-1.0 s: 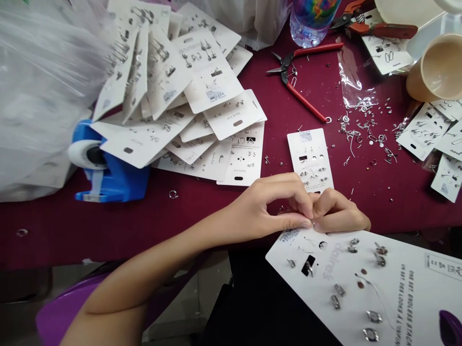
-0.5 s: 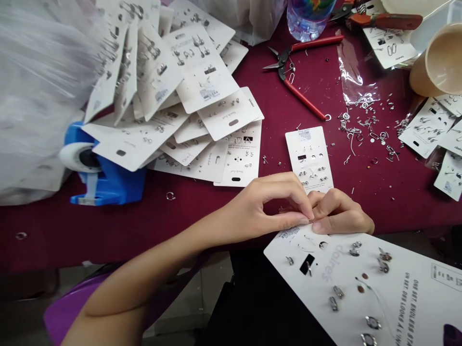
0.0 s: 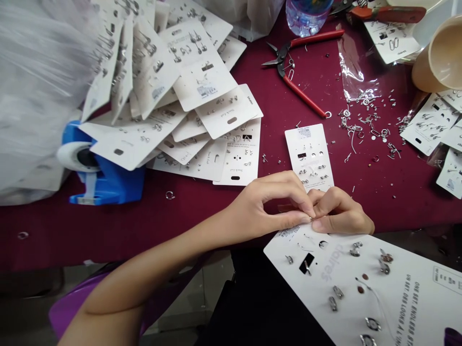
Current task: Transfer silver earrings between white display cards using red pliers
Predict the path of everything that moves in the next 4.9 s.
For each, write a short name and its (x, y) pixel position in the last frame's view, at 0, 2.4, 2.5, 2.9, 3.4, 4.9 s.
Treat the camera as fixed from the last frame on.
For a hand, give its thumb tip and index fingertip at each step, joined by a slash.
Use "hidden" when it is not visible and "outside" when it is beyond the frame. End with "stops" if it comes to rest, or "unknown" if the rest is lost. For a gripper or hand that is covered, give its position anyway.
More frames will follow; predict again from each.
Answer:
left hand: (313, 220)/(311, 220) (318, 225)/(313, 222) (318, 226)/(314, 223) (321, 227)/(312, 224) (320, 224)/(312, 220) (312, 225)/(313, 225)

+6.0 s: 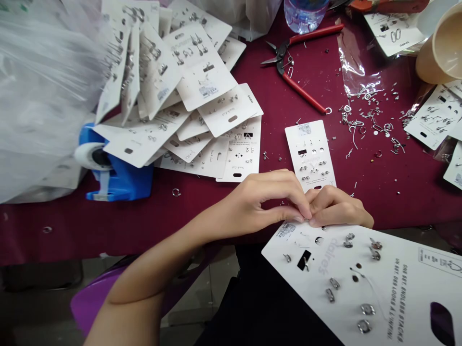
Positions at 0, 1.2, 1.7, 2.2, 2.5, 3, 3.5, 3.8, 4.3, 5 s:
white earring display card: (368, 284) (378, 283) (378, 280) outside outside outside outside outside outside outside
left hand: (308, 217)/(308, 221) (313, 218)/(310, 216) (311, 217)/(308, 217) (317, 171)/(317, 173) (343, 140)/(344, 143) (376, 125)/(378, 129) (391, 129)/(387, 135) (392, 130)/(389, 137) (403, 132)/(393, 138) (386, 132)/(395, 141)
right hand: (318, 230)/(310, 238) (313, 220)/(310, 233) (313, 221)/(311, 234) outside/(413, 259) outside outside/(461, 216) outside/(448, 214) outside/(441, 210) outside/(436, 205) outside/(446, 208)

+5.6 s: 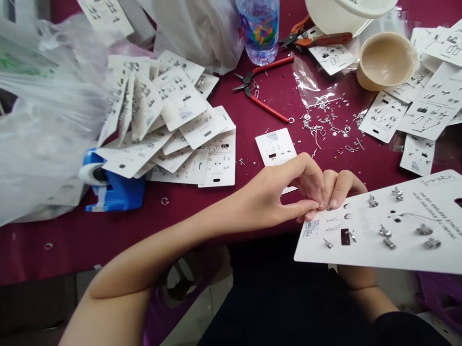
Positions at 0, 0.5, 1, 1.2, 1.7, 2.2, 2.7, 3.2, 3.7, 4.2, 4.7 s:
white earring display card: (390, 227) (307, 227) (291, 221) (289, 219) (283, 216) (279, 217) (290, 228) (290, 234) (260, 170) (252, 160) hidden
left hand: (321, 205)/(322, 193) (290, 208)/(290, 201) (278, 205)/(276, 201) (273, 202)/(272, 199) (270, 201)/(268, 192) (270, 203)/(267, 193) (269, 205)/(265, 201) (272, 204)/(273, 208) (254, 170)/(260, 176) (249, 160)/(246, 161) (205, 140)/(206, 159)
right hand: (364, 206)/(339, 208) (329, 213)/(302, 215) (292, 210)/(291, 210) (289, 208)/(280, 209) (278, 203)/(276, 207) (283, 198)/(277, 211) (266, 203)/(274, 220) (274, 205)/(277, 218) (269, 188)/(278, 188) (274, 184)/(275, 180) (315, 179)/(334, 165)

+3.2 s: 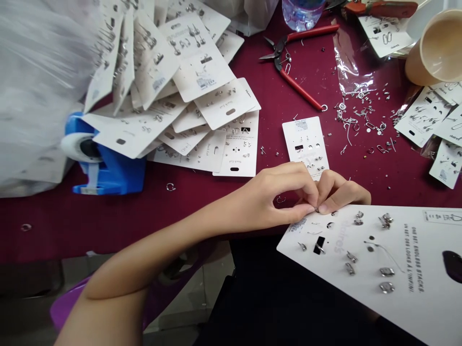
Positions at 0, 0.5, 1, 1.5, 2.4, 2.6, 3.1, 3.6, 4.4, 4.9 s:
white earring display card: (377, 259) (323, 170) (319, 157) hidden outside outside stops
red-handled pliers: (290, 61) (290, 61) (290, 61) (290, 61) (290, 61) (290, 61) (310, 57) outside outside (387, 82)
left hand: (310, 206)/(313, 211) (299, 166)/(301, 173) (307, 155)/(287, 153) (253, 122)/(240, 146) (285, 189)/(280, 191) (291, 142)/(288, 141) (297, 85)/(293, 85) unknown
right hand: (328, 212)/(325, 225) (312, 188)/(319, 189) (316, 184)/(314, 179) (365, 184)/(395, 170) (435, 179)/(454, 167) outside (444, 105)/(425, 117) outside/(370, 97) outside/(455, 63) (364, 106)/(377, 84)

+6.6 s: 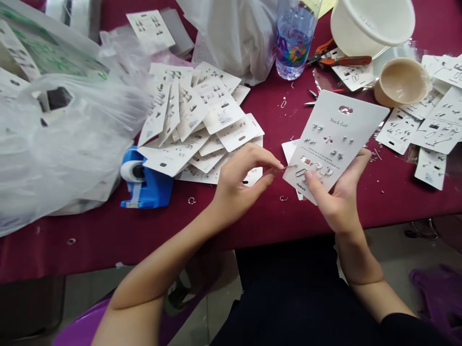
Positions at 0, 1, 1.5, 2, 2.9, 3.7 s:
white earring display card: (334, 144) (295, 152) (296, 154) (303, 153) (314, 170) (304, 165)
small silver earring: (283, 169) (269, 161) (265, 158) (277, 173) (278, 180) (277, 177)
left hand: (278, 171)/(283, 171) (273, 161)/(267, 163) (269, 157)/(265, 159) (277, 175)/(273, 170) (278, 177)/(274, 176) (284, 181)/(274, 178)
right hand: (309, 170)/(336, 154) (291, 191)/(327, 143) (286, 197)/(329, 146) (285, 188)/(307, 174) (280, 198)/(271, 176) (284, 188)/(288, 162)

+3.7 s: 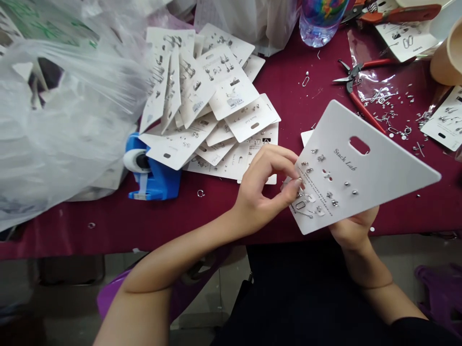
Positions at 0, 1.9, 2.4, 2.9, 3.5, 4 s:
white earring display card: (346, 171) (310, 164) (305, 159) (322, 158) (285, 199) (284, 199)
left hand: (309, 185)/(297, 180) (301, 181)/(301, 178) (311, 179)/(299, 177) (310, 186)/(301, 184) (299, 206)/(295, 203) (296, 212)/(292, 201)
right hand: (307, 193)/(315, 160) (307, 183)/(308, 154) (311, 181)/(312, 149) (311, 179)/(316, 188) (307, 203)/(303, 208) (301, 204)/(299, 209)

